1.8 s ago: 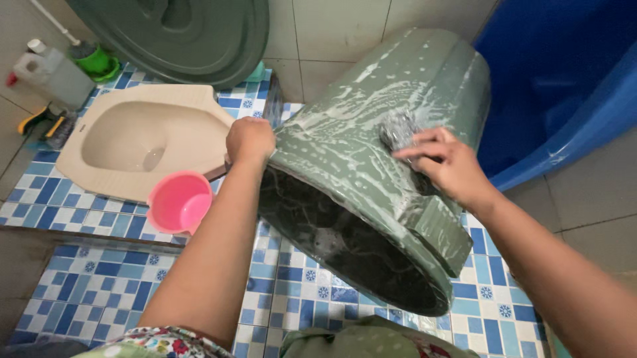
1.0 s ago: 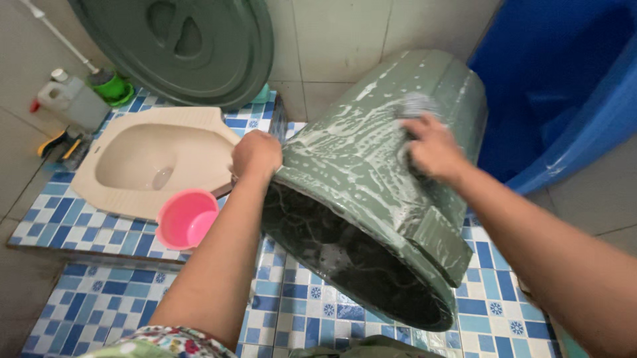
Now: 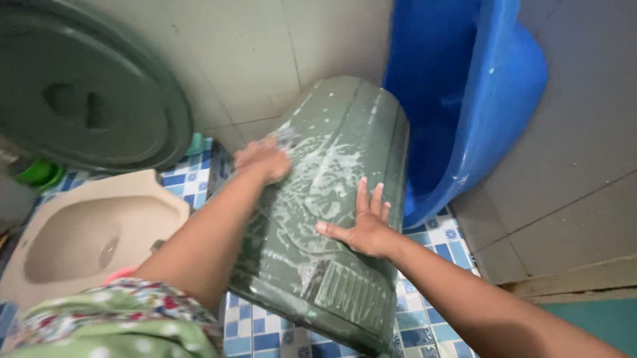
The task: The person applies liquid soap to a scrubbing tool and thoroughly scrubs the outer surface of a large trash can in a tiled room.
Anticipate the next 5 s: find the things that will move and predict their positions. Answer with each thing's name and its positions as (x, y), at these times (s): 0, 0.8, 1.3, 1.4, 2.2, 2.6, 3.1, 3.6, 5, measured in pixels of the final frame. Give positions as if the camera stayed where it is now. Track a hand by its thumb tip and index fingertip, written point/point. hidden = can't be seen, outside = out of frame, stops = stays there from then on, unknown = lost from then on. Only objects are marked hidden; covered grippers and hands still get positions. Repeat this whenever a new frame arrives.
large green plastic trash can: (323, 209) (314, 200) (306, 199) (312, 197) (308, 187) (320, 196) (302, 203) (325, 213) (322, 174)
steel wool scrubber: (282, 139) (257, 139) (383, 159) (366, 125) (391, 144) (279, 113) (381, 194) (317, 132) (322, 76)
left hand: (287, 153)/(269, 137) (257, 146)/(248, 140) (389, 164)/(386, 156) (361, 117)/(350, 115) (383, 140)/(386, 129) (280, 121)/(274, 114) (377, 203)/(387, 188) (309, 144)/(312, 132) (318, 82)/(311, 79)
right hand: (321, 231)/(368, 179) (341, 223)/(381, 181) (334, 224)/(378, 180) (328, 223)/(374, 182) (329, 222)/(372, 177) (330, 223)/(373, 180) (391, 217)/(413, 194) (393, 224)/(409, 207) (325, 203)/(340, 167)

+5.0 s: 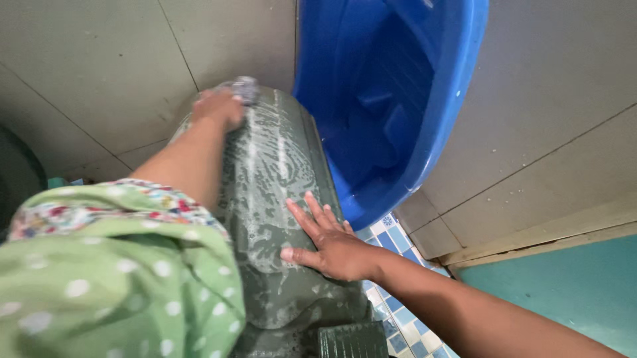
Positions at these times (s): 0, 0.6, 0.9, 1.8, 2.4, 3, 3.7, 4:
large green plastic trash can: (274, 219) (250, 224) (263, 221) (252, 257) (259, 261) (263, 230) (256, 223) (262, 228)
steel wool scrubber: (242, 91) (312, 133) (283, 107) (216, 150) (197, 214) (192, 89) (195, 83) (221, 78)
left hand: (238, 99)/(229, 95) (295, 138)/(288, 120) (274, 120)/(273, 104) (210, 164)/(203, 149) (189, 235)/(176, 209) (193, 103)/(186, 103) (197, 94)/(193, 89) (215, 93)/(210, 86)
right hand: (286, 256)/(291, 202) (289, 253)/(295, 201) (289, 251)/(295, 199) (282, 250)/(333, 200) (279, 253)/(331, 202) (305, 258)/(338, 200) (301, 248)/(333, 199) (299, 248)/(331, 197)

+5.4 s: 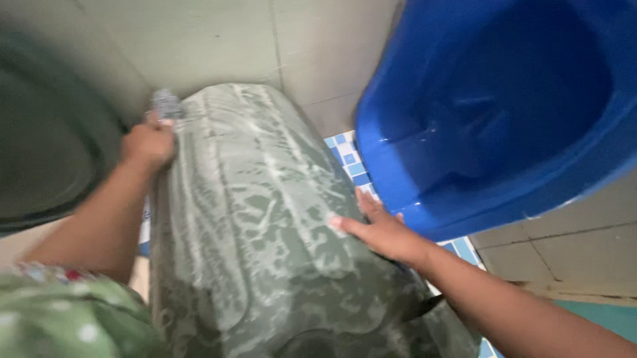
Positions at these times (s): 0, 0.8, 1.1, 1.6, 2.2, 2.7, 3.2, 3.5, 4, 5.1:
large green plastic trash can: (274, 229) (282, 250) (277, 271) (292, 248) (313, 242) (311, 246) (303, 263) (308, 258) (320, 260) (331, 245)
steel wool scrubber: (165, 104) (200, 116) (223, 278) (190, 171) (228, 272) (275, 223) (257, 204) (299, 334) (344, 344) (308, 303)
left hand: (167, 121)/(157, 119) (204, 131)/(195, 123) (218, 305)/(210, 272) (197, 181)/(184, 177) (237, 291)/(225, 267) (270, 245)/(266, 217) (253, 228)/(248, 209) outside/(276, 331) outside/(323, 339) (308, 339)/(297, 299)
right hand: (338, 222)/(361, 190) (341, 222)/(340, 190) (345, 215)/(337, 192) (354, 213)/(339, 191) (328, 190)/(319, 166) (326, 188)/(310, 172) (295, 214)/(277, 190) (306, 196)/(287, 172) (301, 198)/(283, 173) (358, 187)/(340, 166)

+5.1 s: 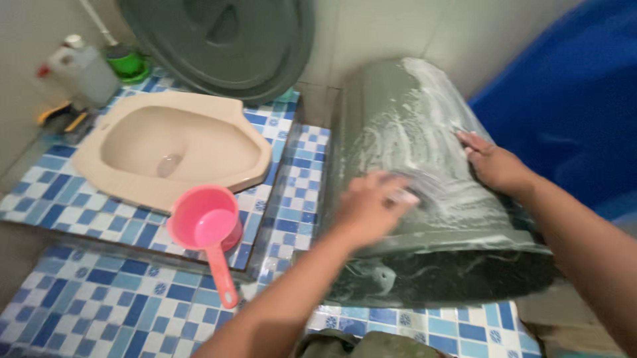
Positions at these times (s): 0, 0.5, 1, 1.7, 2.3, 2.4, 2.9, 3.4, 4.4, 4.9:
large green plastic trash can: (418, 189) (418, 186) (404, 182) (406, 177) (429, 191) (418, 187) (429, 204) (407, 205) (406, 204) (398, 204)
steel wool scrubber: (418, 187) (425, 162) (319, 132) (318, 179) (398, 168) (402, 164) (390, 168) (380, 138) (354, 154) (463, 227)
left hand: (410, 205)/(405, 187) (415, 170)/(414, 153) (336, 140)/(328, 143) (320, 197)/(315, 193) (308, 233)/(325, 235) (296, 210)/(305, 207) (328, 160)/(346, 161) (281, 167)/(278, 167) (278, 171)/(265, 175) (268, 166)/(261, 170)
right hand: (469, 151)/(459, 133) (467, 150)/(460, 135) (448, 160)/(440, 140) (442, 165)/(423, 123) (407, 182)/(398, 158) (414, 180)/(405, 156) (408, 167)/(388, 156) (389, 137)/(380, 129) (368, 157)/(353, 149) (478, 241)/(457, 219)

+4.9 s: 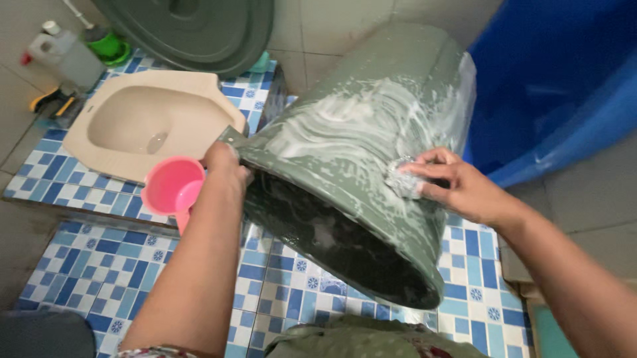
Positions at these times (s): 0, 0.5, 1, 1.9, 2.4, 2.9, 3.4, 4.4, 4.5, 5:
large green plastic trash can: (363, 164) (382, 159) (372, 148) (360, 161) (375, 161) (371, 157) (356, 161) (368, 162) (368, 162) (359, 163)
steel wool scrubber: (405, 178) (251, 129) (262, 138) (311, 131) (265, 124) (391, 75) (361, 65) (388, 62) (351, 98) (404, 77)
left hand: (225, 134)/(223, 139) (237, 137)/(252, 132) (247, 150)/(255, 148) (232, 126)/(221, 144) (244, 125)/(234, 135) (243, 125)/(239, 125) (249, 136)/(228, 144) (224, 144)/(208, 148) (222, 143)/(208, 147) (218, 140)/(218, 139)
right hand: (419, 190)/(400, 170) (263, 134)/(251, 121) (259, 143)/(256, 138) (312, 145)/(299, 140) (274, 120)/(269, 123) (391, 79)/(391, 66) (357, 76)/(358, 67) (383, 74)/(382, 60) (357, 104)/(348, 91) (402, 94)/(404, 77)

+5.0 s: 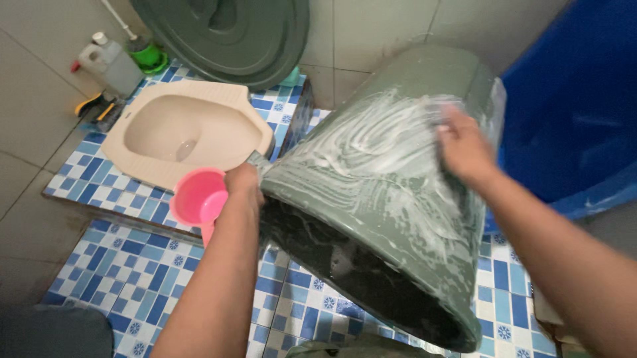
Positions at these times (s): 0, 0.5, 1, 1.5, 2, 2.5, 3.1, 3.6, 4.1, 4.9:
large green plastic trash can: (388, 191) (383, 193) (370, 188) (389, 185) (387, 185) (388, 183) (384, 182) (381, 178) (381, 175) (388, 183)
steel wool scrubber: (443, 109) (467, 118) (415, 119) (316, 142) (385, 110) (311, 139) (316, 148) (353, 91) (307, 131) (372, 77)
left hand: (251, 160)/(250, 159) (244, 161)/(245, 162) (231, 158)/(222, 163) (251, 155)/(215, 143) (368, 123)/(368, 104) (307, 152)/(303, 136) (300, 163)/(311, 147) (353, 106)/(351, 101) (302, 140)/(302, 131) (366, 92)/(368, 85)
right hand: (440, 127)/(443, 108) (460, 129)/(463, 112) (419, 138)/(416, 115) (335, 144)/(322, 125) (399, 123)/(418, 92) (428, 130)/(442, 112) (430, 130)/(444, 115) (427, 122)/(440, 104) (432, 117)/(446, 97) (459, 133)/(468, 128)

